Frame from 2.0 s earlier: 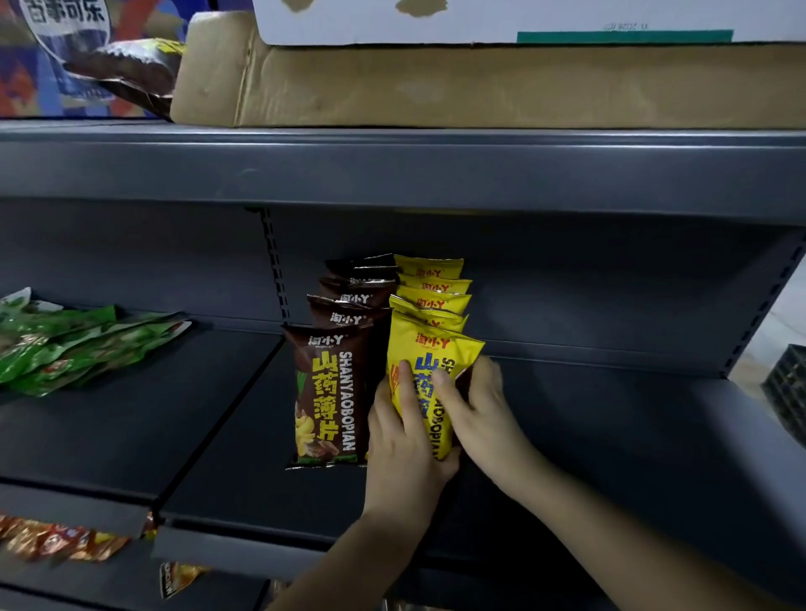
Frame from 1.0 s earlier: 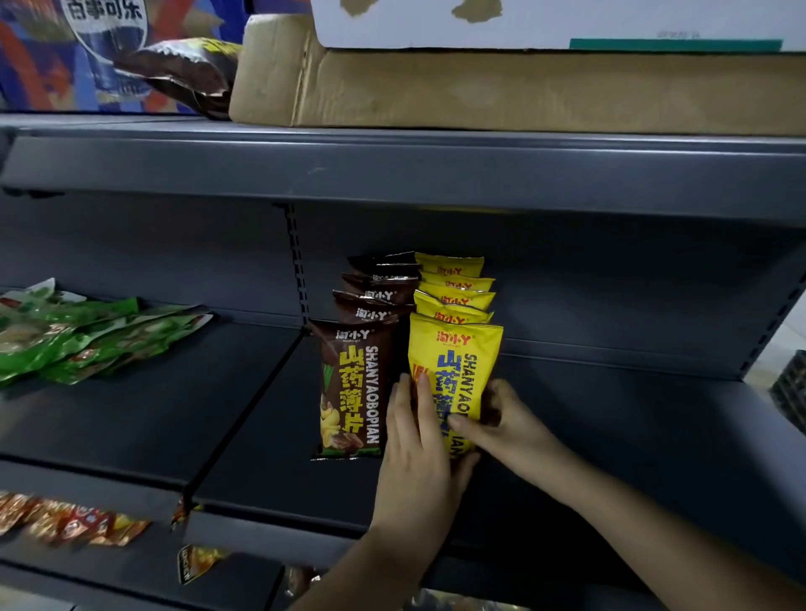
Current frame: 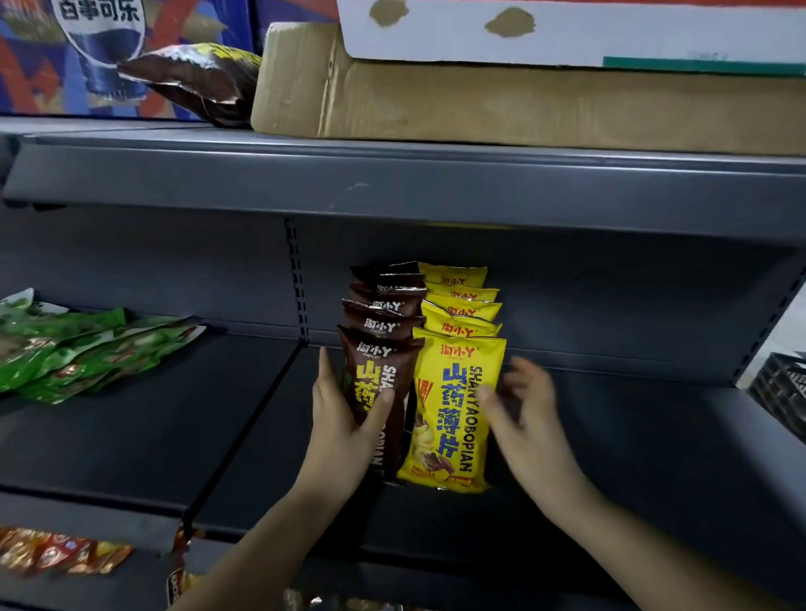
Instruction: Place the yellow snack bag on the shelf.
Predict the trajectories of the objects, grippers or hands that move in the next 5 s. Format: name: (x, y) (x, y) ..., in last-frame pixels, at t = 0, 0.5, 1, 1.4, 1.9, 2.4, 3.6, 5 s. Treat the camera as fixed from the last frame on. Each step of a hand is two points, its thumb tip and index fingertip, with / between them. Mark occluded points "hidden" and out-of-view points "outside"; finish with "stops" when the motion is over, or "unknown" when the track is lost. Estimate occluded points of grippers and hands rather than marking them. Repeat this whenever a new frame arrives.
yellow snack bag: (452, 411) (452, 411) (452, 411) (452, 411) (456, 388) (454, 389) (463, 430) (463, 430)
left hand: (394, 390)/(326, 341) (409, 410)/(338, 361) (412, 406)/(346, 363) (414, 406)/(341, 354) (470, 476)/(488, 415) (492, 499)/(480, 399) outside/(590, 570) outside
right hand: (476, 391)/(505, 356) (369, 297)/(399, 292) (334, 328)/(352, 287) (393, 305)/(393, 285) (505, 308)/(473, 322) (459, 360)/(461, 344) (641, 589)/(617, 596) outside

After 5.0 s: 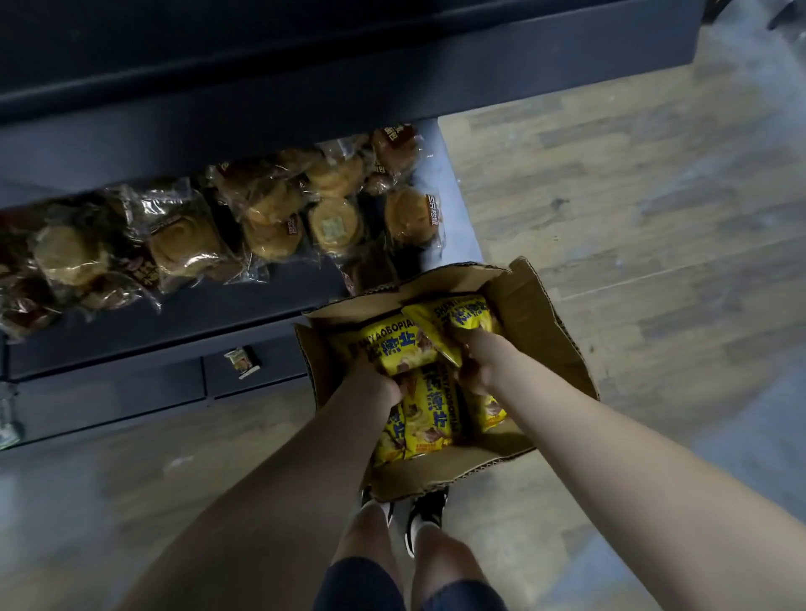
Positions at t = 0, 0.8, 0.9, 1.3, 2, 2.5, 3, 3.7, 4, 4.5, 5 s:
yellow snack bag: (388, 344) (398, 383) (400, 382) (394, 384) (412, 363) (401, 383) (400, 432) hidden hidden hidden outside
yellow snack bag: (453, 322) (444, 320) (435, 318) (417, 320) (455, 356) (458, 386) (491, 436) hidden hidden hidden hidden
left hand: (368, 341)/(376, 354) (375, 368)/(356, 351) (391, 368)/(351, 353) (400, 354)/(375, 368) (430, 336)/(412, 345) (394, 343)/(419, 349) (372, 359)/(392, 327) unknown
right hand: (440, 328)/(442, 340) (481, 339)/(468, 310) (469, 338)/(454, 298) (440, 331)/(435, 304) (437, 322)/(442, 340) (413, 330)/(405, 351) (378, 364)/(364, 333) unknown

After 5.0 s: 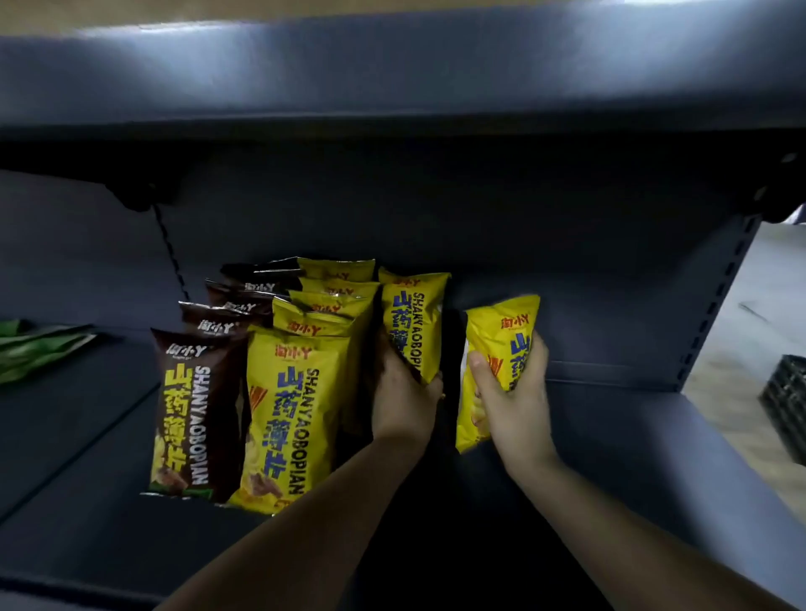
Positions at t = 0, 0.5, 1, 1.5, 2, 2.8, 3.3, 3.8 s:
yellow snack bag: (413, 328) (416, 324) (419, 330) (416, 278) stops
yellow snack bag: (496, 368) (489, 364) (488, 353) (423, 339) (413, 339) (414, 331) (413, 333) (424, 360)
left hand: (442, 374)/(376, 325) (440, 367)/(376, 332) (471, 409)/(414, 352) (429, 389)/(386, 353) (438, 391)/(380, 331) (415, 377)/(377, 342) (424, 395)/(380, 362) (474, 571)/(465, 502)
right hand: (469, 352)/(509, 323) (468, 364)/(495, 358) (465, 350)/(491, 354) (417, 365)/(427, 362) (425, 313)/(441, 298) (400, 359)/(423, 352) (417, 370)/(426, 380) (516, 490)/(498, 496)

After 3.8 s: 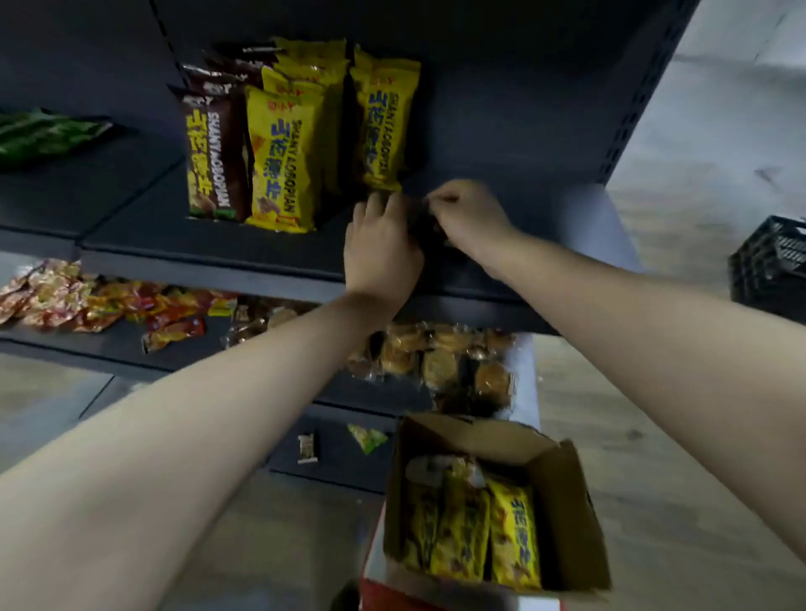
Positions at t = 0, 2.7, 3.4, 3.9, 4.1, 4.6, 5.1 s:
yellow snack bag: (461, 527) (478, 492) (470, 442) (401, 308) (368, 182) (368, 127) (371, 115)
yellow snack bag: (514, 534) (512, 494) (522, 460) (476, 315) (436, 210) (392, 153) (392, 117)
left hand: (398, 235)/(400, 209) (464, 446)/(478, 449) (513, 503)/(441, 397) (398, 331)/(358, 275) (392, 256)/(353, 179) (393, 194)/(361, 111) (386, 170)/(359, 110)
right hand: (435, 203)/(427, 216) (466, 455)/(478, 442) (453, 430)/(453, 382) (406, 275)/(401, 237) (398, 167)/(398, 171) (397, 137)/(382, 166) (391, 108)/(415, 99)

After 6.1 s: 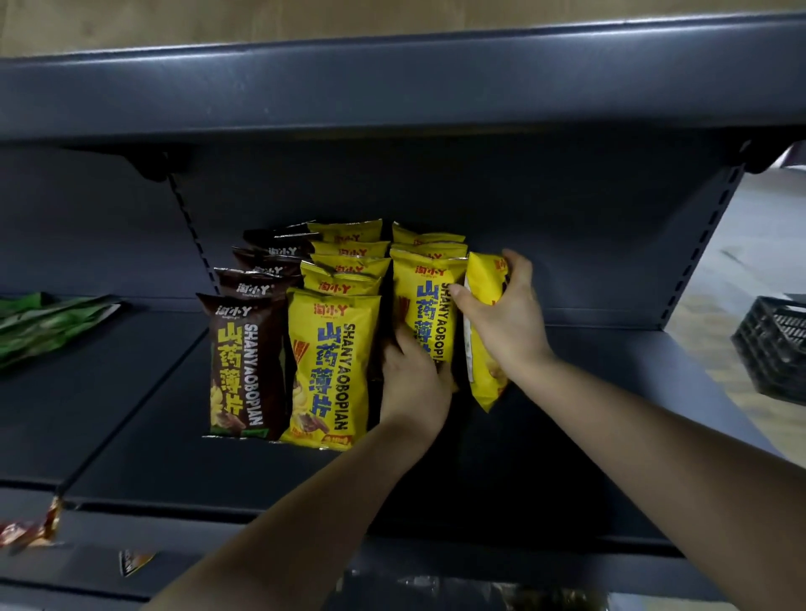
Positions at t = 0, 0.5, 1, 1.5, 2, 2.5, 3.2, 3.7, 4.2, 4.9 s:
yellow snack bag: (427, 315) (420, 265) stops
yellow snack bag: (486, 330) (482, 345) (439, 346) (427, 336) (424, 332) (420, 332) (419, 330) (400, 347) stops
left hand: (447, 359)/(396, 315) (490, 387)/(453, 297) (435, 396)/(392, 324) (452, 377)/(389, 317) (469, 381)/(390, 317) (458, 380)/(388, 318) (464, 399)/(386, 338) (367, 400)/(340, 337) (375, 393)/(347, 332) (335, 456)/(294, 349)
right hand: (450, 283)/(502, 246) (462, 289)/(505, 267) (416, 350)/(437, 327) (418, 317)/(448, 314) (423, 304)/(458, 263) (402, 273)/(418, 273) (409, 330)/(435, 277) (327, 290)/(341, 286) (330, 294)/(335, 283) (325, 410)/(323, 349)

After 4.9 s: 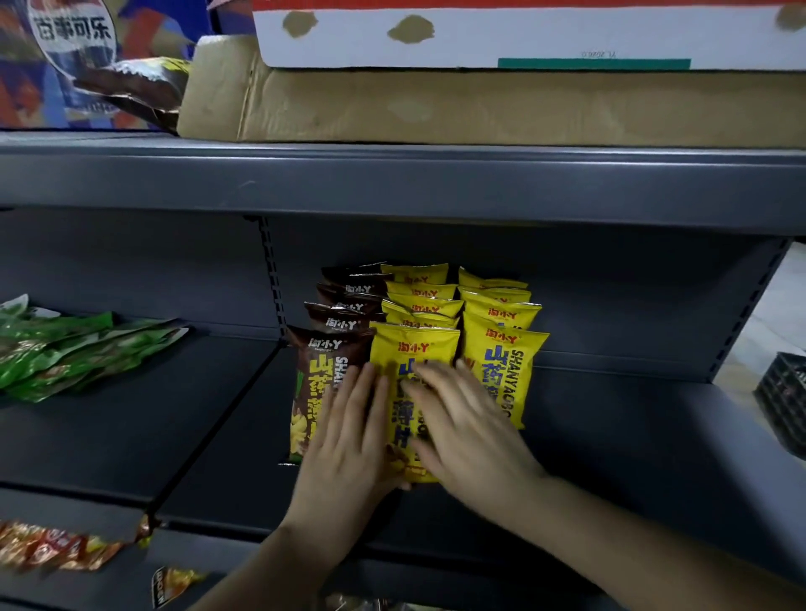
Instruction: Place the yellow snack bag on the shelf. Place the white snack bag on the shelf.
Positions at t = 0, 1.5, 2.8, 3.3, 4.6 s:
yellow snack bag: (500, 375) (498, 378) (500, 375) (596, 461) (596, 461)
left hand: (413, 490)/(379, 382) (530, 427)/(479, 347) (518, 435)/(446, 389) outside outside
right hand: (409, 443)/(408, 383) (553, 322)/(521, 326) (539, 408)/(519, 397) outside outside

